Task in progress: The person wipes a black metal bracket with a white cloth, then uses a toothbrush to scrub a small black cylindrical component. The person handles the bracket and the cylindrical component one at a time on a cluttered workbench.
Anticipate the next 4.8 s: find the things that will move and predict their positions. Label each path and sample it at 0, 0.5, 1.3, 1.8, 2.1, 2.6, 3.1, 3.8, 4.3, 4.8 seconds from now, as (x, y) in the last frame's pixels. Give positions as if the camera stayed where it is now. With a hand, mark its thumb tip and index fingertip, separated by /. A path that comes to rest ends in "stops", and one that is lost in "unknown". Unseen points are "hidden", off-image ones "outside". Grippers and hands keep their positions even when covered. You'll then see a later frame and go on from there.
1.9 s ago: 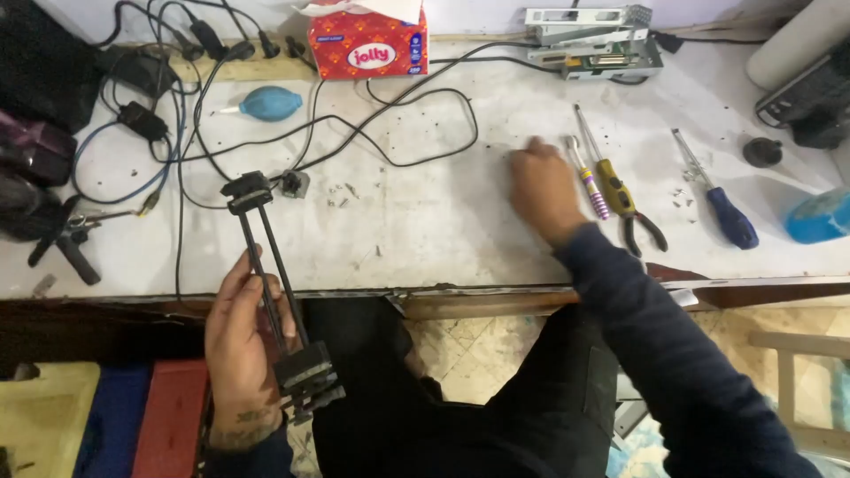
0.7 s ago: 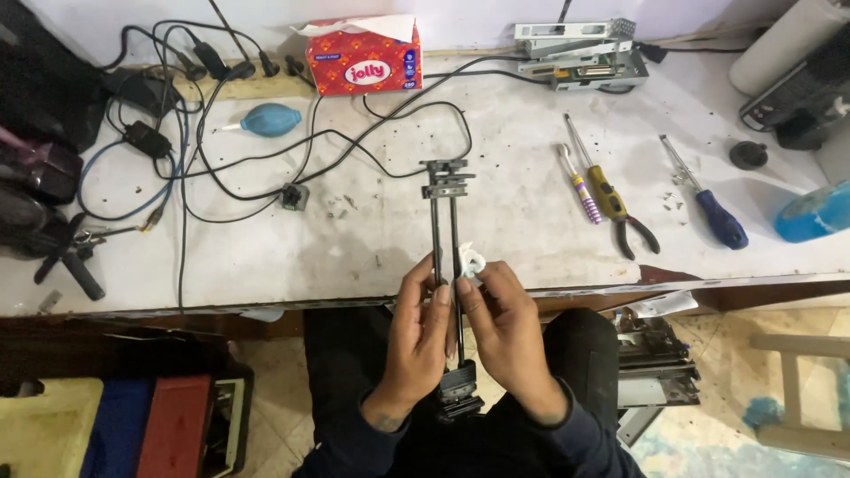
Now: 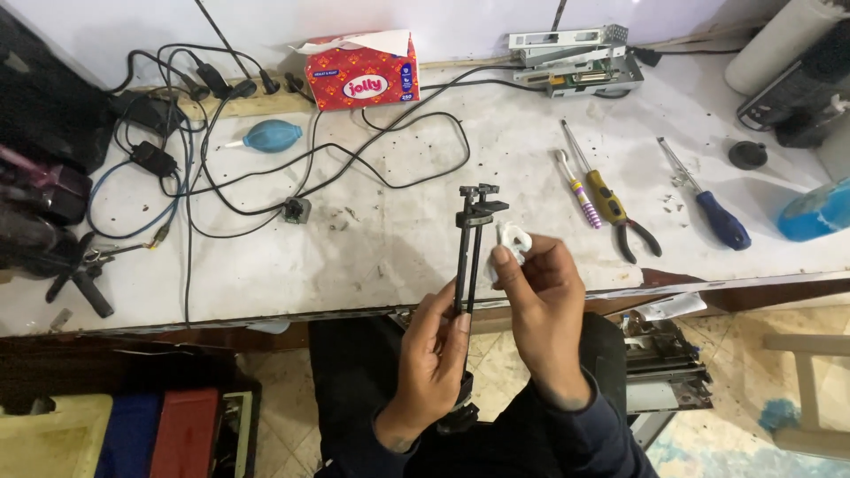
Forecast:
black twin-rod bracket: (465, 295) (462, 295) (475, 318) (476, 318) (471, 324) (461, 291) (465, 308) (465, 327) (464, 320) (474, 331)
small white cloth: (513, 240) (472, 269) (498, 248) (511, 262) (488, 285) (498, 296) (470, 291) (519, 260) (491, 292) (479, 297)
left hand: (465, 323)/(462, 281) (467, 320)/(456, 275) (472, 343)/(477, 301) (477, 335)/(479, 327) (486, 318)/(494, 302) (474, 308)/(468, 281) (474, 315)/(467, 301) (478, 318)/(478, 299) (479, 318)/(479, 301) (481, 316)/(487, 291)
right hand: (498, 255)/(510, 253) (465, 280)/(474, 290) (506, 255)/(506, 246) (514, 267)/(514, 258) (498, 286)/(495, 276) (511, 312)/(510, 301) (483, 295)/(476, 275) (533, 274)/(518, 262) (507, 285)/(485, 277) (501, 289)/(481, 282)

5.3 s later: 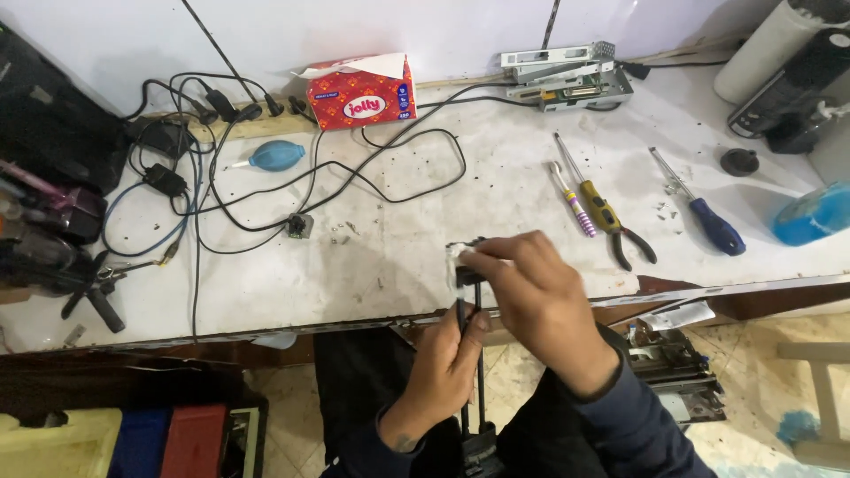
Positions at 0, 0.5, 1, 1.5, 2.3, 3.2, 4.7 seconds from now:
black twin-rod bracket: (471, 352) (471, 333) (458, 274) (481, 138) (363, 154) (331, 165) (524, 188)
small white cloth: (457, 258) (467, 267) (581, 217) (613, 116) (522, 161) (555, 141) (524, 202)
left hand: (484, 321)/(489, 329) (479, 321)/(480, 310) (467, 255)/(485, 254) (524, 160)/(497, 141) (474, 146)/(457, 134) (432, 126)/(429, 133) (456, 307)/(438, 228)
right hand: (484, 267)/(465, 252) (493, 266)/(475, 258) (588, 220)/(583, 208) (615, 136)/(615, 115) (532, 167)/(525, 150) (562, 158)/(555, 135) (518, 199)/(503, 202)

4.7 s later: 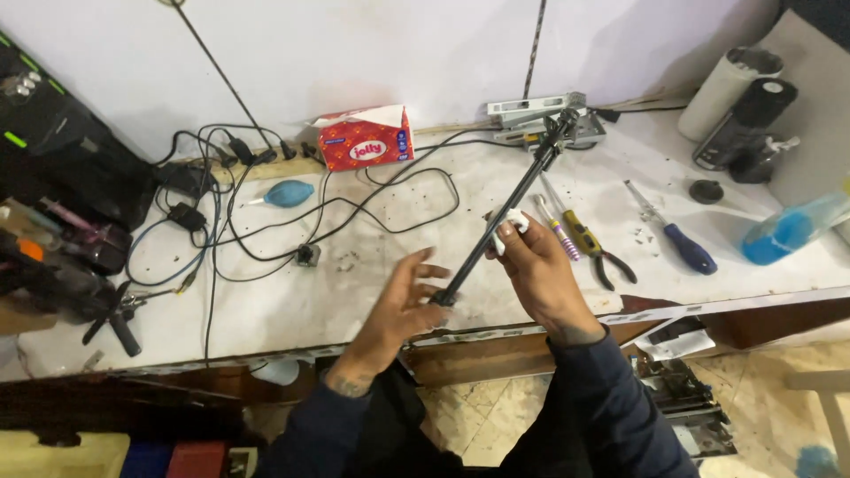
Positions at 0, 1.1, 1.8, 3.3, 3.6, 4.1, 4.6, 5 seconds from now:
black twin-rod bracket: (505, 212) (483, 213) (477, 221) (472, 244) (476, 245) (454, 271) stops
small white cloth: (506, 226) (497, 240) (500, 204) (509, 209) (518, 207) (477, 218) (508, 198) (491, 172)
left hand: (448, 317)/(432, 250) (454, 300)/(449, 277) (433, 295)/(435, 278) (463, 310)/(437, 293) (485, 330)/(452, 293) (462, 204)/(463, 196) (418, 183)/(454, 194) (413, 178)/(463, 201)
right hand: (501, 223)/(488, 226) (485, 236)/(483, 252) (507, 212)/(510, 191) (501, 213)/(515, 213) (500, 214)/(517, 215) (467, 235)/(474, 226) (504, 201)/(505, 192) (496, 168)/(489, 169)

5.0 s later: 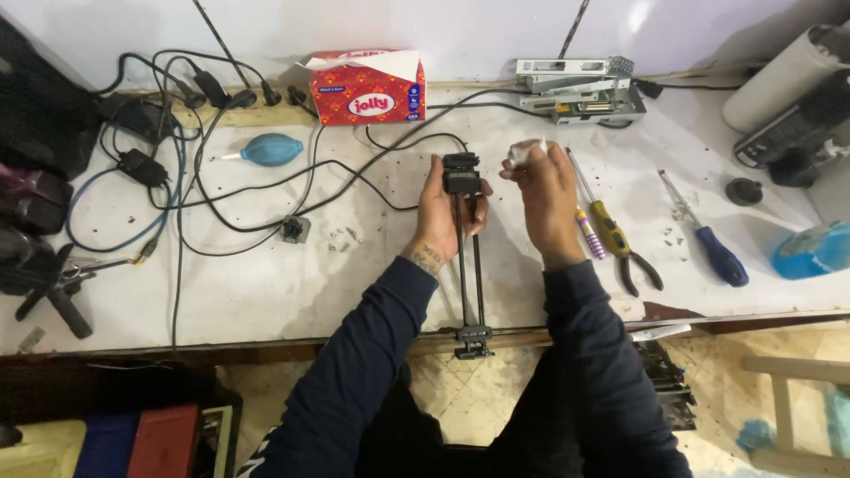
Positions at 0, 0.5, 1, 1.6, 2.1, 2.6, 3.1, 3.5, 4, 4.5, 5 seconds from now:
black twin-rod bracket: (467, 258) (471, 257) (467, 259) (465, 265) (468, 260) (465, 258) (467, 263) (464, 267) (497, 254) (546, 232) (416, 213)
small white cloth: (526, 153) (489, 172) (501, 167) (497, 177) (472, 180) (518, 163) (496, 158) (472, 164) (633, 158) (813, 230) (638, 261)
left hand: (429, 150)/(486, 184) (434, 159)/(489, 193) (433, 149)/(484, 157) (470, 171)/(472, 166) (450, 148)/(496, 195) (420, 145)/(501, 185) (427, 165)/(498, 199) (431, 175)/(489, 196) (518, 152)/(572, 148) (598, 253)/(636, 231) (544, 228)/(581, 207)
right hand: (533, 149)/(523, 148) (477, 170)/(481, 150) (498, 166)/(504, 154) (496, 184)/(483, 190) (464, 178)/(465, 169) (518, 165)/(521, 159) (500, 157)/(505, 151) (478, 161)/(474, 148) (646, 165)/(638, 144) (796, 249)/outside (649, 271)/(634, 276)

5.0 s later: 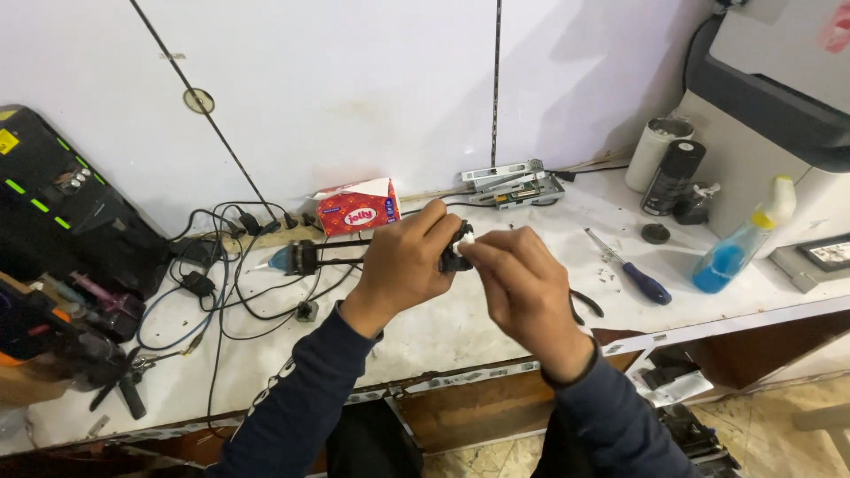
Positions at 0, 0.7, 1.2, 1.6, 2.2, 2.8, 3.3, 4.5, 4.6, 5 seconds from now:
black twin-rod bracket: (365, 252) (356, 252) (386, 228) (400, 230) (365, 254) (355, 261) (295, 255) (312, 268) (318, 276) (322, 279)
small white cloth: (465, 243) (484, 274) (486, 292) (481, 266) (474, 275) (453, 290) (426, 308) stops
left hand: (449, 255)/(459, 235) (438, 250)/(445, 229) (346, 138)/(312, 145) (388, 191)/(367, 194) (348, 232)/(375, 254) (341, 239)/(370, 262) (318, 252)/(364, 269) (347, 269)/(390, 274) (357, 275)/(398, 280) (363, 275)/(396, 277)
right hand: (476, 249)/(462, 250) (481, 275)/(471, 267) (496, 294)/(490, 283) (486, 270)/(482, 263) (477, 277)/(479, 264) (460, 288)/(452, 283) (424, 307)/(418, 303) (430, 311)/(426, 296) (424, 313)/(420, 297) (417, 305)/(415, 295)

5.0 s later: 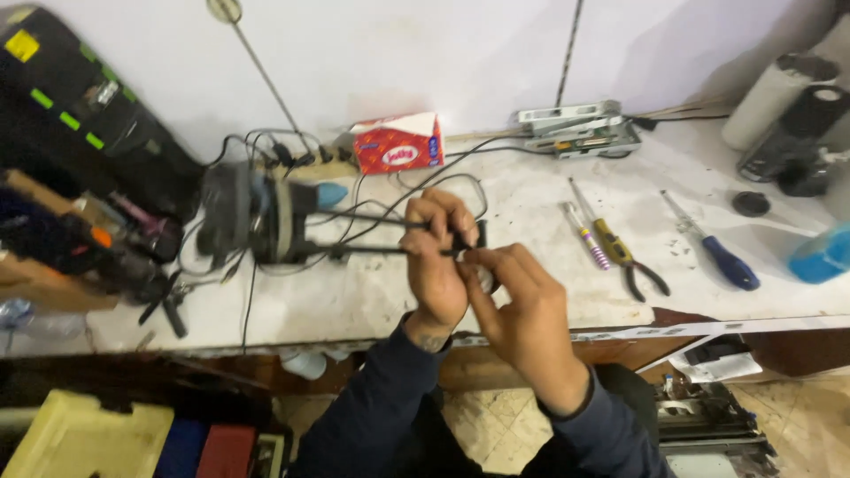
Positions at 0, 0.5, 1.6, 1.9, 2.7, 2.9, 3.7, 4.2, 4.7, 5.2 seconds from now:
black twin-rod bracket: (359, 234) (403, 194) (409, 191) (380, 203) (385, 256) (415, 304) (379, 198) (432, 205) (478, 231) (484, 254)
small white cloth: (478, 272) (496, 261) (584, 267) (546, 278) (532, 274) (503, 287) (504, 303) (506, 295) (471, 251) (537, 203)
left hand: (407, 234)/(444, 237) (440, 222)/(465, 232) (406, 190)/(456, 223) (365, 226)/(451, 244) (402, 298)/(473, 271) (444, 321)/(477, 294) (374, 215)/(424, 223) (419, 197)/(451, 244) (481, 220)/(497, 251) (480, 246)/(484, 297)
right hand: (464, 269)/(464, 258) (481, 261)/(485, 251) (597, 273)/(592, 251) (542, 287)/(554, 265) (519, 278)/(524, 265) (486, 277)/(484, 268) (496, 312)/(498, 299) (504, 308)/(510, 282) (484, 253)/(469, 251) (540, 199)/(532, 191)

